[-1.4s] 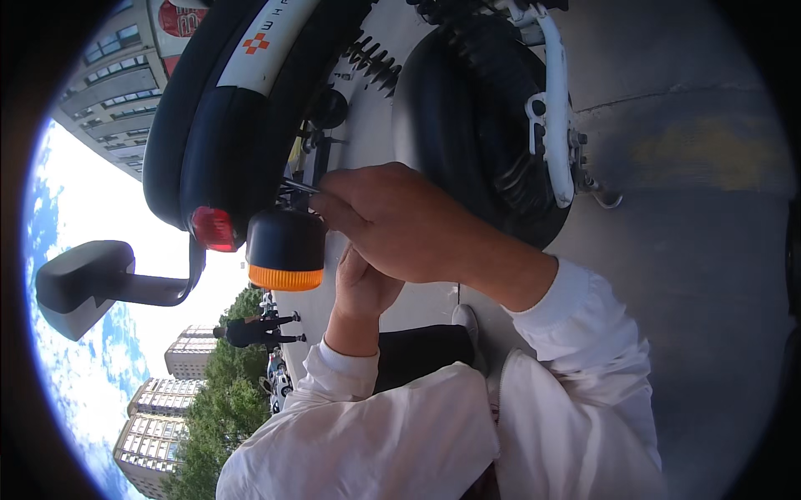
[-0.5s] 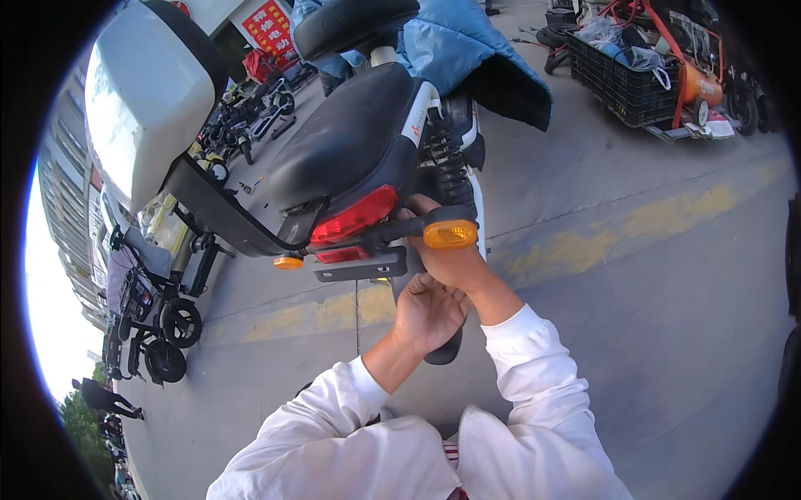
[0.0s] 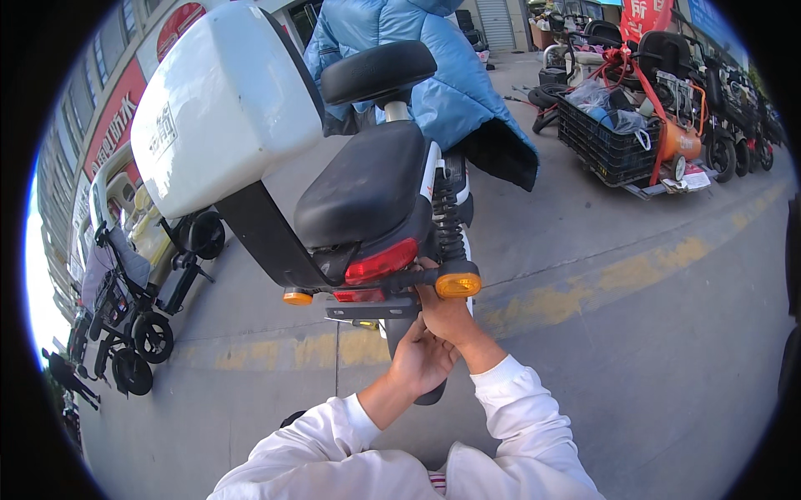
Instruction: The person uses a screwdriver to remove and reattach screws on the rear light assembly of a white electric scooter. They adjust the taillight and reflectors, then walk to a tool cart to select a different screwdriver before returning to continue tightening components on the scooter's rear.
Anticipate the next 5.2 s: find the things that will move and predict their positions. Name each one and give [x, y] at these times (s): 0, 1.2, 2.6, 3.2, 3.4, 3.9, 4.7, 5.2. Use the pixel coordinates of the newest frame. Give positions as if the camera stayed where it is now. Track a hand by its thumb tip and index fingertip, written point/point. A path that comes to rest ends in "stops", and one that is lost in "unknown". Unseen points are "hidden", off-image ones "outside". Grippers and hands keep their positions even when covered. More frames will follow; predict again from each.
left hand: [425, 315]/[453, 311] [421, 315]/[449, 315] [425, 311]/[460, 316] [422, 309]/[460, 314] [424, 310]/[460, 312] [393, 313]/[401, 308] [405, 317]/[404, 305] [423, 320]/[420, 309]
right hand: [412, 286]/[408, 271] [406, 282]/[399, 273] [407, 284]/[402, 268] [413, 294]/[410, 281] [411, 287]/[410, 263] [411, 281]/[409, 290] [411, 280]/[405, 270] [409, 278]/[406, 278]

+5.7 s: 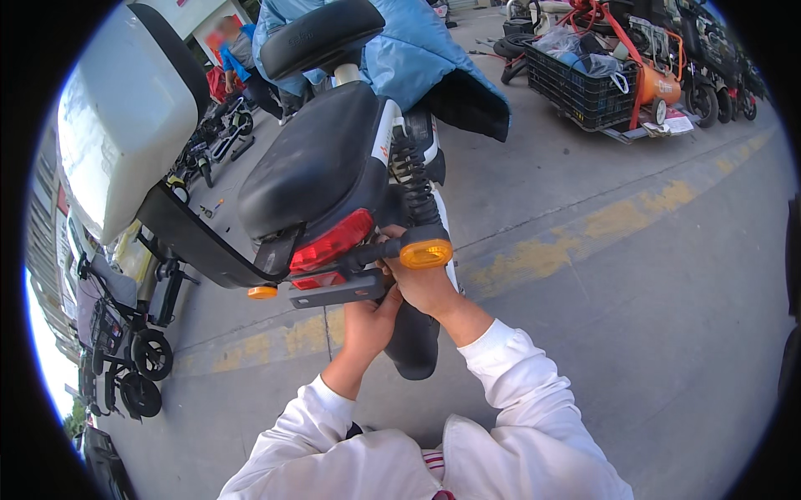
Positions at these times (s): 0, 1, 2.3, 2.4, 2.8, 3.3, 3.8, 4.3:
gray-handled screwdriver: [386, 270] [390, 274] hidden hidden hidden hidden hidden [397, 251]
left hand: [397, 286]/[396, 274] [398, 290]/[393, 280] [240, 274]/[176, 230] [232, 271]/[176, 234] [223, 264]/[178, 237] [234, 264]/[183, 237] [244, 256]/[187, 236] [237, 260]/[190, 242]
right hand: [379, 246]/[376, 250] [377, 238]/[378, 255] [357, 262]/[355, 248] [357, 268]/[353, 249] [368, 255]/[355, 248] [384, 267]/[381, 276] [391, 265]/[385, 275] [399, 254]/[393, 270]

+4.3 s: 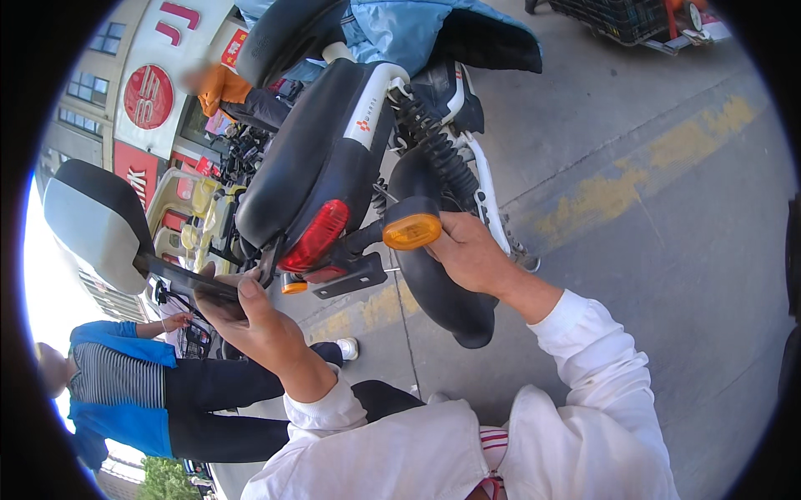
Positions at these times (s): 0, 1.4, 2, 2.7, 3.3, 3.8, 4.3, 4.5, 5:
gray-handled screwdriver: [419, 221] [395, 217] [384, 219] [401, 212] [429, 239] [453, 247] [459, 246] [456, 243] [450, 240]
left hand: [237, 276]/[208, 266] [240, 277]/[207, 266] [232, 284]/[205, 267] [294, 323]/[279, 297] [458, 270]/[443, 246] [451, 259]/[447, 248] [441, 246]/[438, 229] [439, 243]/[436, 226] [419, 259]/[419, 240]
right hand: [419, 225]/[421, 241] [401, 234]/[402, 245] [396, 233]/[389, 249] [409, 231]/[397, 227] [421, 227]/[415, 225] [463, 264]/[473, 248] [461, 271]/[464, 258] [459, 270]/[463, 256] [456, 267]/[462, 246]

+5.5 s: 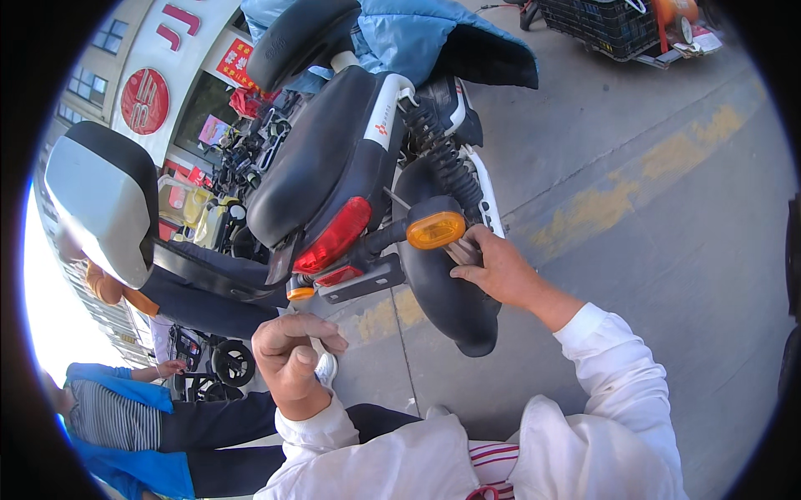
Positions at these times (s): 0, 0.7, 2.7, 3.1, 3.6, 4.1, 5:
left hand: [306, 358]/[327, 329] [239, 301]/[259, 284] [201, 301]/[206, 235] [177, 285]/[227, 273] [155, 278]/[197, 289] [154, 290]/[195, 289] [149, 287]/[190, 288]
right hand: [455, 271]/[471, 245] [464, 262]/[466, 240] [451, 246]/[455, 252] [447, 244]/[454, 257] [451, 236]/[449, 268] [444, 250]/[440, 251] [452, 254]/[446, 264]

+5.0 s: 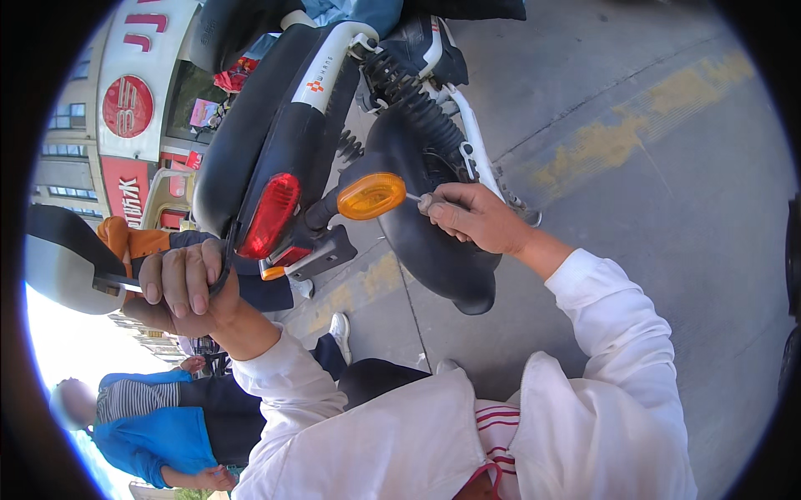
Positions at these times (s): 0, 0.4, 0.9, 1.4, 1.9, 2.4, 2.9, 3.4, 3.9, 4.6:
gray-handled screwdriver: [423, 203] [414, 215] [405, 207] [400, 217] [389, 225] [383, 231] [413, 222] [458, 222] [455, 235] [473, 214]
left hand: [121, 310]/[152, 302] [124, 315]/[150, 298] [108, 316]/[134, 316] [108, 302]/[126, 337] [108, 312]/[119, 336] [121, 318]/[126, 330] [130, 308]/[158, 287] [348, 243]/[357, 236] [392, 225]/[394, 208] [433, 180]/[436, 179]
right hand: [427, 211]/[425, 221] [420, 225]/[425, 227] [421, 222]/[426, 221] [419, 230]/[424, 226] [408, 239]/[416, 233] [403, 248]/[404, 229] [396, 243]/[411, 229] [438, 205]/[437, 190] [424, 219]/[430, 223] [465, 239]/[468, 215]

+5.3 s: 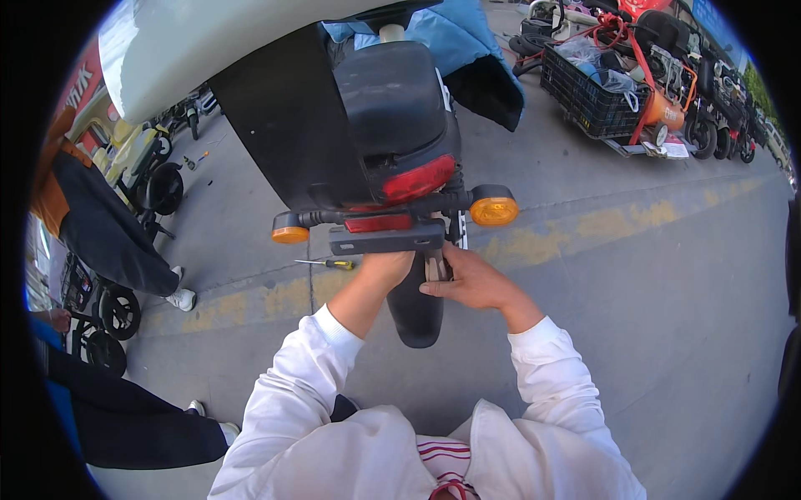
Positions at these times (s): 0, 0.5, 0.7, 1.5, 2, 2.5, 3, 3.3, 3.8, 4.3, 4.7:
gray-handled screwdriver: [434, 265] [450, 235] [438, 234] hidden hidden hidden [439, 259] [415, 279] [387, 279] [384, 278] [436, 272]
left hand: [429, 221]/[424, 192] [429, 220]/[434, 204] [416, 219]/[424, 208] [412, 225]/[412, 203] [421, 223]/[425, 200] [415, 223]/[419, 213] [417, 224]/[426, 218] [409, 228]/[416, 221] [398, 231]/[402, 219] [370, 246]/[378, 235] [389, 245]/[395, 236]
right hand: [425, 287]/[432, 255] [431, 243]/[440, 230] [419, 241]/[426, 223] [405, 244]/[402, 260] [414, 242]/[412, 252] [427, 226]/[428, 225] [416, 259]/[429, 255] [402, 265]/[407, 269] [383, 256]/[391, 275] [379, 256]/[389, 264] [414, 257]/[424, 268]

